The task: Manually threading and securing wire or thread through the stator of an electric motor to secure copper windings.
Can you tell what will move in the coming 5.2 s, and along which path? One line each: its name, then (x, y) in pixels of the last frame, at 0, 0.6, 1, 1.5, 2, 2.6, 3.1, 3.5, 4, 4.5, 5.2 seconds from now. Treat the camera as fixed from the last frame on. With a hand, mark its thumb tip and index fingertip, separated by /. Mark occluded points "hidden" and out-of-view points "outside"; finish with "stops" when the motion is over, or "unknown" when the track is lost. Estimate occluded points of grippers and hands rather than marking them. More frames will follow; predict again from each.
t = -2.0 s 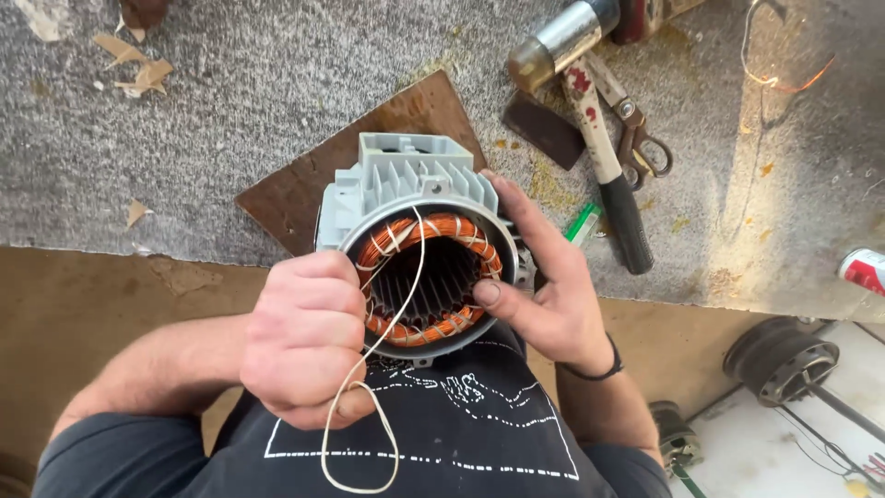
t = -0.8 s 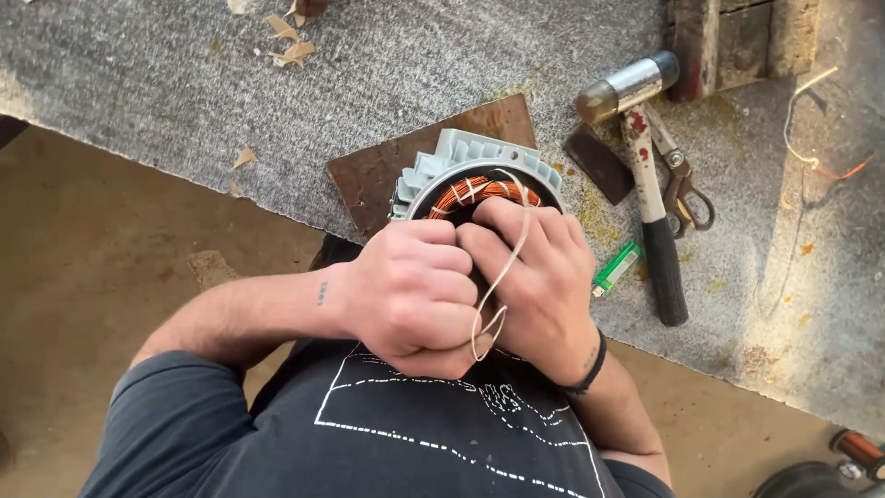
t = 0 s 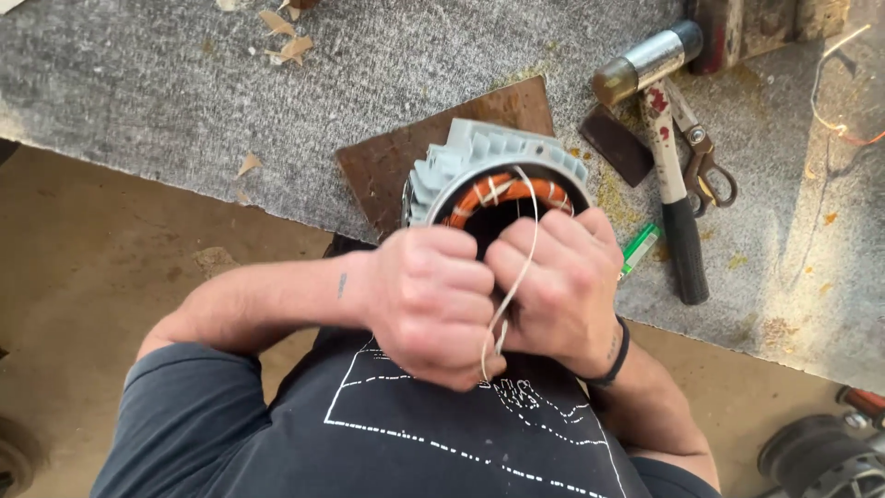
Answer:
electric motor stator with copper windings: (495, 210) (496, 245) (496, 229) (485, 264) (478, 252) (479, 298) (447, 326) (433, 330) (439, 323) (435, 321) (470, 310)
white lacing cord: (514, 284) (489, 316) (502, 311) (391, 187) (365, 312) (298, 222) (341, 117) (328, 116) (343, 97) (320, 92) (368, 88)
left hand: (504, 357)/(447, 334) (467, 384)/(407, 348) (485, 384)/(421, 343) (375, 240)/(396, 213) (502, 297)/(504, 269) (499, 275)/(478, 264) (490, 239)/(481, 227) (484, 239)/(476, 226) (487, 242)/(478, 228) (483, 238)/(465, 230) (506, 234)/(492, 221)
right hand: (472, 288)/(504, 277) (472, 313)/(481, 295) (484, 311)/(504, 299) (516, 311)/(519, 309) (515, 338)/(513, 331) (554, 343)/(549, 340) (472, 297)/(472, 284) (451, 292)/(457, 283) (471, 278)/(476, 270) (466, 290)/(478, 283) (525, 264)/(551, 257)

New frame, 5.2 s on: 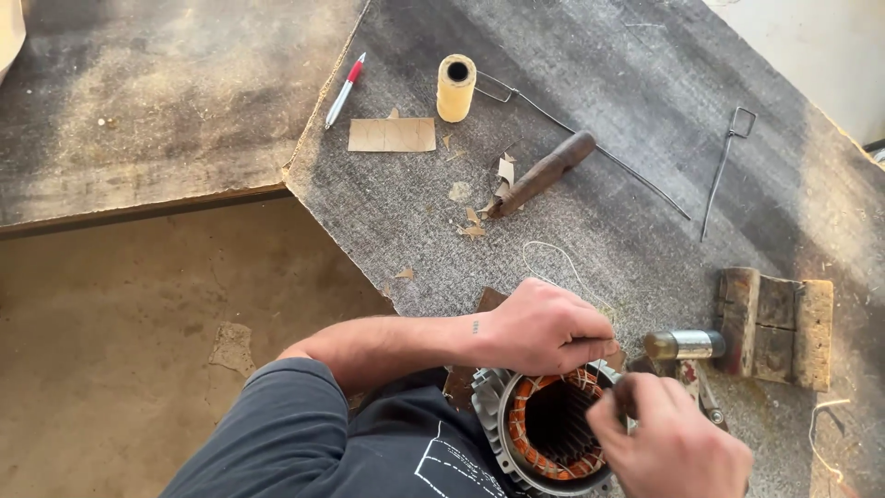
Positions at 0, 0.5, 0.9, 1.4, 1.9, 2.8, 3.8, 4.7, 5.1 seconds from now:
electric motor stator with copper windings: (550, 422) (549, 427) (553, 433) (539, 403) (533, 404) (531, 407) (537, 404) (537, 404) (525, 403)
white lacing cord: (560, 249) (562, 255) (566, 250) (563, 256) (554, 245) (599, 251) (557, 394) (569, 414) (524, 398)
left hand: (611, 352)/(600, 345) (616, 356)/(605, 349) (617, 358)/(602, 351) (597, 331)/(574, 326) (600, 341)/(588, 328) (599, 334)/(587, 327) (598, 330)/(581, 321) stops
right hand: (606, 393)/(625, 396) (586, 394)/(602, 409) (575, 391)/(608, 407) (595, 391)/(606, 387) (577, 378)/(592, 375) (576, 374)/(591, 370) (539, 450)/(557, 444) (625, 416)/(631, 412) (577, 383)/(580, 366)

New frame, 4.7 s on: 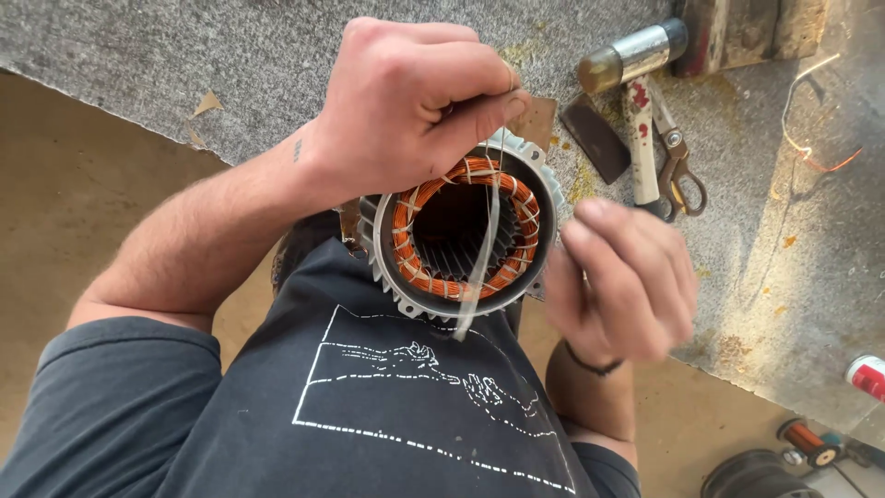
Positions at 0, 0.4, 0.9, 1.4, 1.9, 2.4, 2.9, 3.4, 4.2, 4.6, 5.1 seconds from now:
electric motor stator with copper windings: (462, 224) (443, 232) (466, 220) (467, 198) (458, 202) (443, 210) (472, 237) (466, 238) (488, 210) (486, 218) (489, 219)
white lacing cord: (484, 256) (423, 248) (420, 246) (490, 224) (499, 346) (471, 355) (463, 358) (485, 371) (408, 289) (408, 320) (420, 322)
left hand: (508, 104)/(498, 101) (507, 103)/(493, 97) (432, 230)/(418, 200) (450, 296)/(453, 281) outside/(468, 462) outside/(447, 476) (358, 455)/(361, 395) (365, 405)/(394, 369) (517, 289)/(565, 249) (525, 288)/(554, 242) (502, 285)/(553, 256)
right hand: (561, 238)/(569, 234) (495, 203)/(489, 184) (513, 202)/(506, 167) (506, 185)/(505, 153) (509, 184)/(508, 154) (443, 233)/(462, 175) (458, 308)/(479, 292) (489, 324)/(523, 329) (518, 326)/(523, 322) (515, 317)/(538, 325) (518, 330)/(550, 343)

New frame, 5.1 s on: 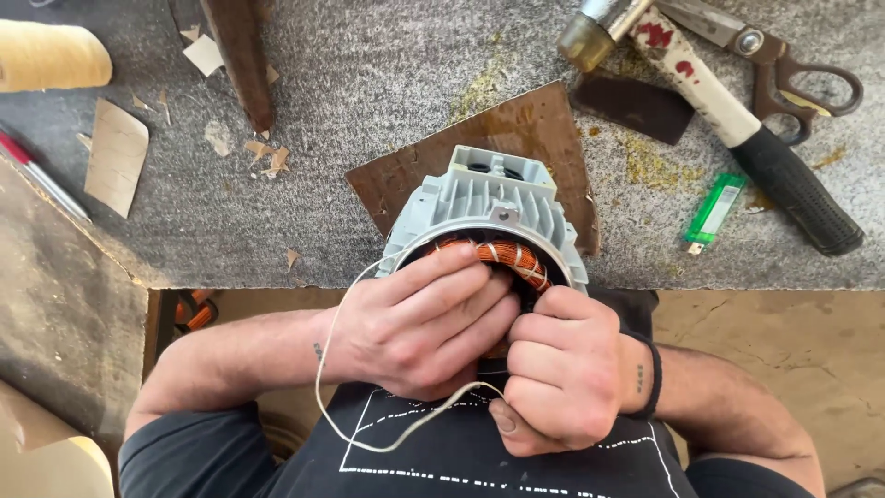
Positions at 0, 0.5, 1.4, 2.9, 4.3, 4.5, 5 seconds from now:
electric motor stator with copper windings: (484, 246) (485, 241) (476, 240) (457, 256) (441, 270) (439, 262) (435, 258)
white lacing cord: (343, 436) (329, 432) (333, 431) (396, 359) (381, 337) (378, 331) (390, 329)
flat dark brown wedge tool: (632, 107) (632, 107) (632, 107) (653, 268) (453, 238) (436, 232) (436, 235)
left hand: (457, 348)/(508, 291) (499, 339)/(498, 296) (475, 332)/(480, 310) (433, 322)/(391, 334) (413, 335)/(379, 345) (410, 334)/(379, 348) (417, 337)/(381, 351)
right hand: (489, 389)/(541, 389) (482, 404)/(537, 395) (473, 410)/(532, 400) (633, 262)/(651, 230) (525, 289)/(472, 222) (509, 274)/(451, 211) (512, 270)/(456, 208)

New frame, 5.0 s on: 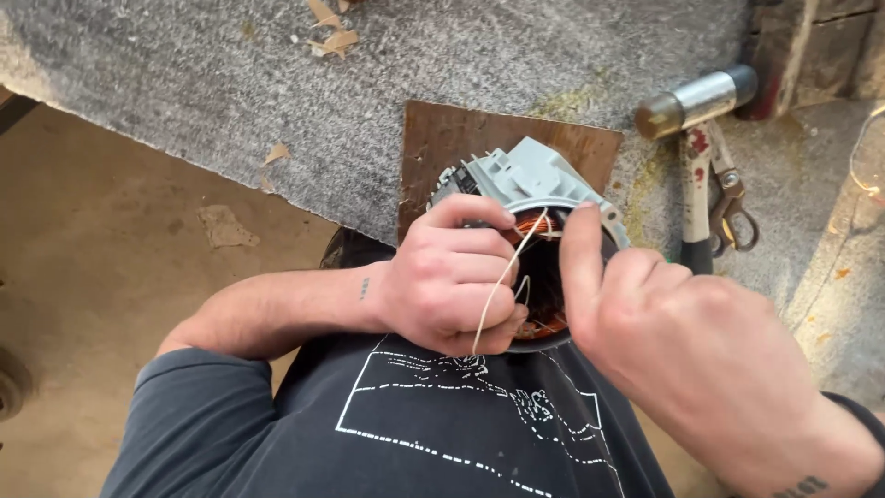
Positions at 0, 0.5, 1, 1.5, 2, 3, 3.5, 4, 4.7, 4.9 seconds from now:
electric motor stator with copper windings: (530, 238) (524, 238) (529, 260) (491, 322) (493, 312) (487, 325) (472, 338) (474, 329) (482, 309) (488, 290)
white lacing cord: (495, 288) (465, 295) (421, 313) (586, 259) (503, 128) (712, 183) (606, 131) (567, 125) (545, 130) (549, 119)
flat dark brown wedge tool: (557, 219) (581, 220) (663, 163) (606, 219) stops
left hand: (528, 305)/(474, 307) (519, 304)/(470, 307) (503, 335)/(472, 330) (597, 373)/(576, 346) unknown
right hand: (643, 278)/(608, 206) (625, 280)/(586, 194) (657, 178)/(678, 142) (532, 274)/(548, 263) (548, 267)/(555, 263) (547, 202)/(563, 213) (517, 311)/(535, 294) (503, 292)/(501, 283) (507, 290)/(513, 281) (507, 327)/(508, 321)

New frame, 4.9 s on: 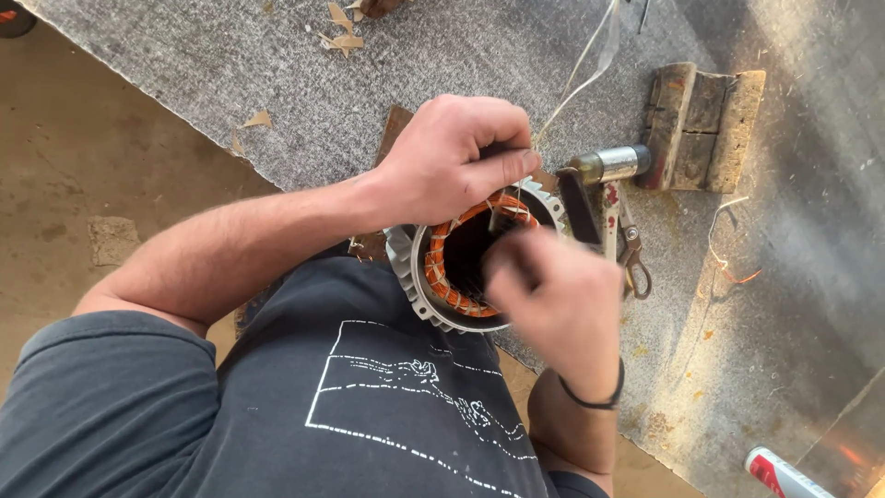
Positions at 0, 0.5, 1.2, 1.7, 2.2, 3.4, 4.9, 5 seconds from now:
electric motor stator with copper windings: (470, 256) (470, 256) (470, 256) (472, 246) (467, 252) (475, 251) (500, 216) (500, 216)
white lacing cord: (588, 76) (559, 90) (497, 277) (585, 316) (600, 309) (580, 308) (519, 307) (522, 310)
left hand: (533, 162)/(512, 158) (532, 155)/(503, 150) (534, 152)/(506, 153) (534, 144)/(505, 145) (536, 150)/(500, 149) (533, 145)/(506, 145) (471, 458)/(466, 447) (470, 460)/(465, 449)
right hand: (504, 261)/(508, 252) (485, 240)/(504, 235) (485, 466)/(490, 366) (521, 236)/(533, 209) (506, 244)/(519, 200) (512, 250)/(519, 203) (492, 246)/(516, 195) (468, 272)/(488, 229)

